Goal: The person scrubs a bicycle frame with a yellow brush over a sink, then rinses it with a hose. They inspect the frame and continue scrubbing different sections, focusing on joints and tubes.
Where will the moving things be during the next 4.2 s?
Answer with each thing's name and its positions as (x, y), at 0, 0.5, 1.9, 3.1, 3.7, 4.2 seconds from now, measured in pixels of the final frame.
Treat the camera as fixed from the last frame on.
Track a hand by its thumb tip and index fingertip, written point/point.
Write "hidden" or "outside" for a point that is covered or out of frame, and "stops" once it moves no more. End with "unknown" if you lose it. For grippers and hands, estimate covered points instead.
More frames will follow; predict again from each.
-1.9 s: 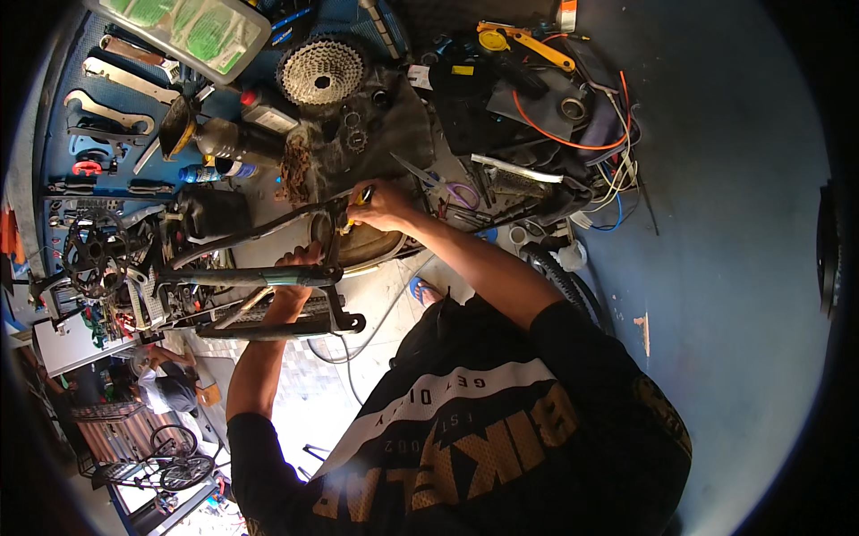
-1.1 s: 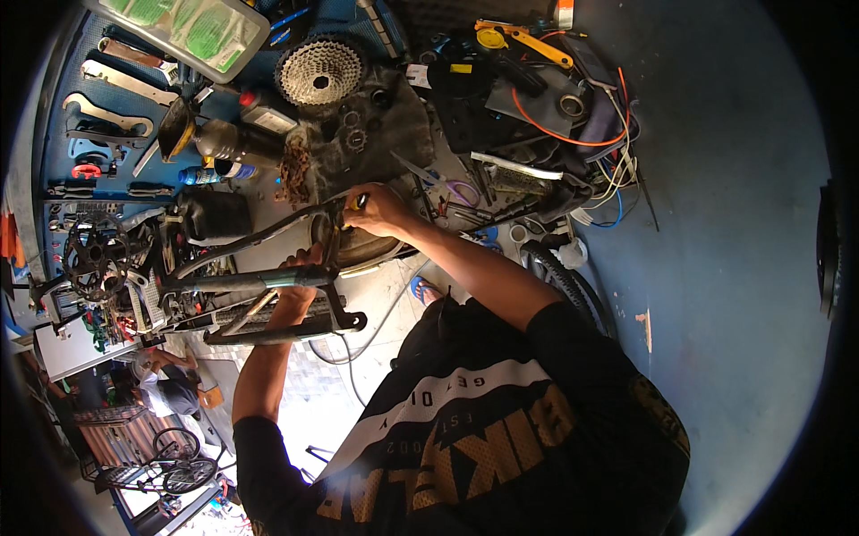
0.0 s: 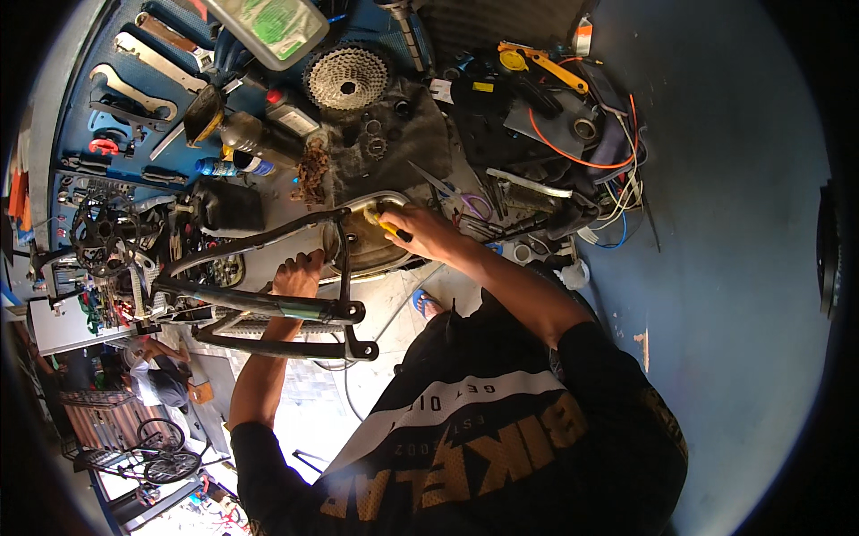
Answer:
dark bicycle rear frame triangle: (268, 288) (259, 303) (288, 316) (287, 294) (279, 298) (264, 302)
yellow-handled brush: (388, 226) hidden (364, 212) (393, 216) (378, 237) (389, 218)
left hand: (311, 263)/(311, 263) (309, 266)/(308, 258) (236, 334)/(256, 353) (237, 302)/(256, 324) (225, 308)/(250, 331) (199, 331)/(223, 349)
right hand: (394, 237)/(380, 219) (293, 261)/(277, 217) (377, 238)/(353, 225) (381, 222)/(390, 222) (367, 241)/(373, 237) (386, 220)/(392, 214)

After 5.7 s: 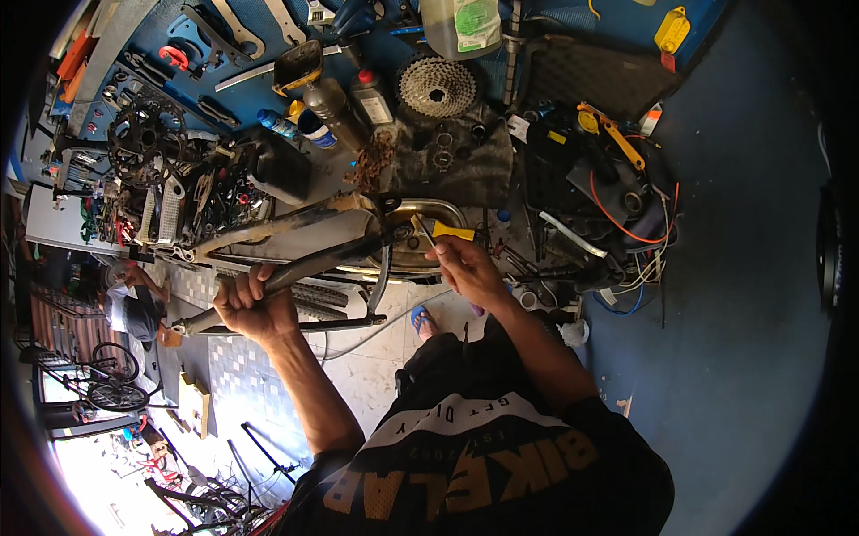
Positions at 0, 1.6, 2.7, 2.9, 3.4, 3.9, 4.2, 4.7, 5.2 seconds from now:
purple-handled scissors: (446, 257) (432, 265) (424, 246) (421, 243) (418, 252) (419, 246) (417, 246) (421, 254) (414, 243)
left hand: (219, 285)/(236, 309) (223, 284)/(239, 312) (224, 296)/(240, 322) (226, 291)/(239, 316) (229, 292)/(242, 317) (228, 291)/(240, 316) (227, 292)/(240, 317) (236, 289)/(247, 315) (227, 292)/(243, 319)
right hand: (438, 249)/(430, 260) (414, 251)/(416, 257) (428, 254)/(444, 251) (421, 250)/(440, 251) (420, 255)/(438, 257) (419, 255)/(433, 253) stops

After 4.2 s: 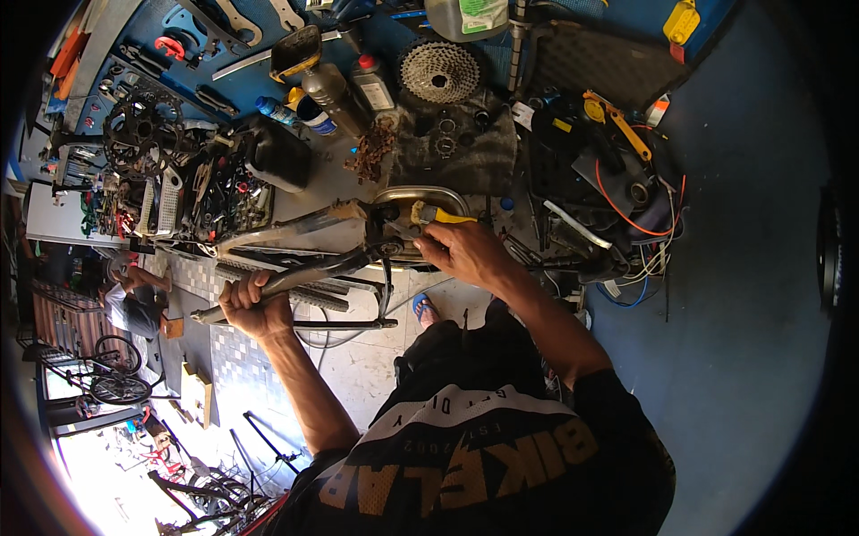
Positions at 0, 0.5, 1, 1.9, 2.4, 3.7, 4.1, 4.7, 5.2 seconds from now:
dark bicycle rear frame triangle: (298, 275) (305, 272) (301, 274) (298, 275) (279, 283) (282, 295) (285, 294) (299, 282) (307, 262)
purple-handled scissors: (419, 234) (423, 243) (416, 231) (439, 255) (466, 276) (409, 296) (452, 272) (490, 206) (504, 214)
left hand: (225, 283)/(239, 309) (234, 280)/(246, 306) (226, 284)/(242, 311) (224, 282)/(241, 309) (197, 306)/(220, 334) (204, 320)/(230, 346) (205, 316)/(229, 341) (219, 297)/(235, 323) (242, 254)/(256, 279)
right hand: (418, 244)/(434, 242) (413, 238)/(416, 244) (416, 239)/(431, 241) (428, 235)/(429, 249) (455, 231)/(441, 249) (419, 228)/(402, 244) (450, 220)/(433, 238) (489, 207)/(490, 183) (478, 221)/(484, 198)

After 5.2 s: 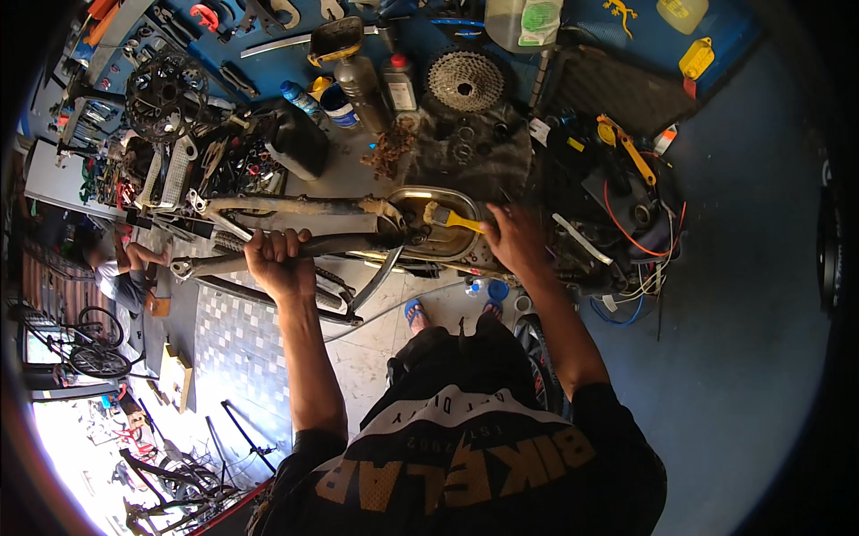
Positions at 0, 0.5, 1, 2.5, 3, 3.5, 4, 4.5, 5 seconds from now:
dark bicycle rear frame triangle: (319, 247) (335, 237) (341, 229) (349, 227) (346, 228) (342, 229) (312, 242) (303, 253) (289, 261)
purple-handled scissors: (515, 223) (526, 232) (535, 240) stops
left hand: (254, 230)/(266, 258) (287, 214)/(294, 239) (300, 189)/(303, 217) (305, 188)/(306, 210) (300, 193)/(303, 213) (299, 194)/(301, 217) (258, 221)/(261, 246) (235, 244)/(248, 273) (300, 233)/(311, 258)
right hand: (487, 228)/(494, 206) (454, 217)/(464, 204) (438, 224)/(439, 219) (444, 220)/(445, 233) (447, 218)/(449, 222) (446, 219)/(450, 225) (508, 225)/(549, 207) (489, 299)/(505, 283) (491, 273)/(500, 273)

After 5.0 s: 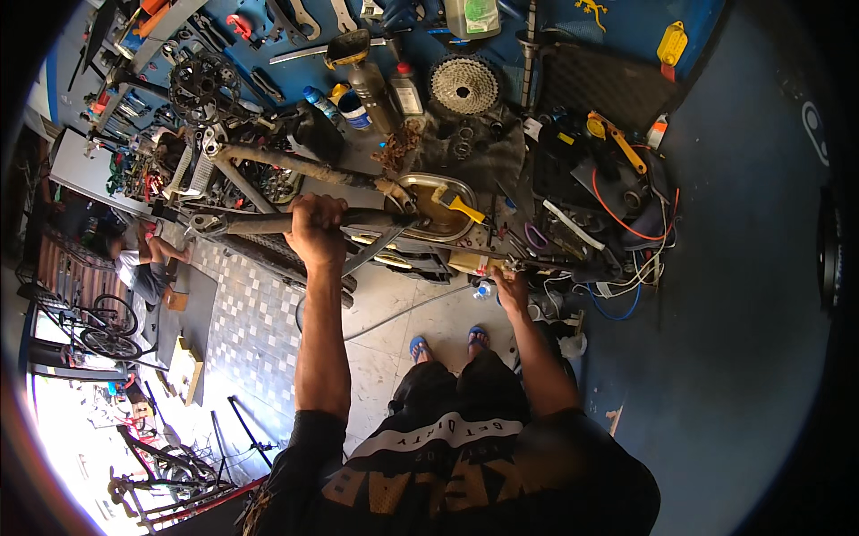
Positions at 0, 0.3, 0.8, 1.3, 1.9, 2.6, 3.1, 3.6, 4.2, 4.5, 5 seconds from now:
dark bicycle rear frame triangle: (295, 220) (290, 276) (226, 390) (230, 446) (232, 445) (222, 415) (223, 319) (276, 241) (283, 184) (288, 175) (302, 175)
hose with metal spray nozzle: (507, 273) (518, 268) (331, 336) (279, 408) (281, 405) (302, 387) (472, 282) (512, 290) (496, 285) (494, 287) (510, 279)
left hand: (307, 197)/(315, 220) (247, 268)/(259, 292) (210, 392)/(222, 406) (219, 449)/(230, 459) (219, 447)/(229, 457) (214, 403)/(223, 406) (175, 335)/(200, 340) (253, 214)/(275, 230) (275, 149)/(288, 167) (290, 141)/(299, 164) (292, 142)/(306, 162)
right hand: (492, 268)/(502, 270) (504, 263)/(506, 265) (330, 343)/(341, 330) (285, 411)/(292, 406) (285, 409)/(291, 402) (302, 392)/(309, 384) (470, 297)/(478, 290) (502, 299)/(511, 293) (486, 294)/(496, 286) (483, 295)/(496, 286) (504, 285)/(504, 278)

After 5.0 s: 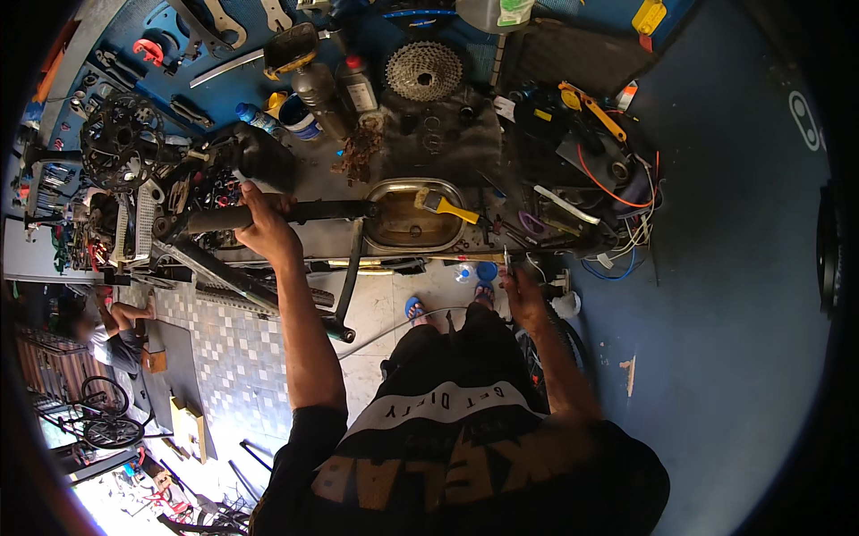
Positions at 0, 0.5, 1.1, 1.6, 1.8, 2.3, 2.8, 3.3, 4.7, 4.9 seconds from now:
yellow-handled brush: (446, 206) (446, 206) (446, 206) (439, 201) (439, 194) (436, 193) (407, 201) (411, 203) (414, 220) (416, 218)
hose with metal spray nozzle: (510, 269) (522, 257) hidden hidden hidden hidden hidden hidden hidden hidden
left hand: (245, 183)/(267, 203) (247, 186)/(272, 205) (243, 193)/(267, 216) (245, 195)/(268, 212) (247, 192)/(272, 209) (248, 197)/(269, 215) (245, 199)/(264, 213) (247, 195)/(266, 212) (258, 171)/(275, 188) (258, 165)/(276, 184)
right hand: (506, 276)/(503, 268) (512, 268)/(515, 264) (506, 296)/(525, 302) (460, 217)/(464, 198) (444, 194)/(451, 183) (421, 187)/(431, 193) (397, 198)/(401, 202) (393, 203)/(400, 202) (404, 219)/(410, 214) (404, 219)/(409, 213)

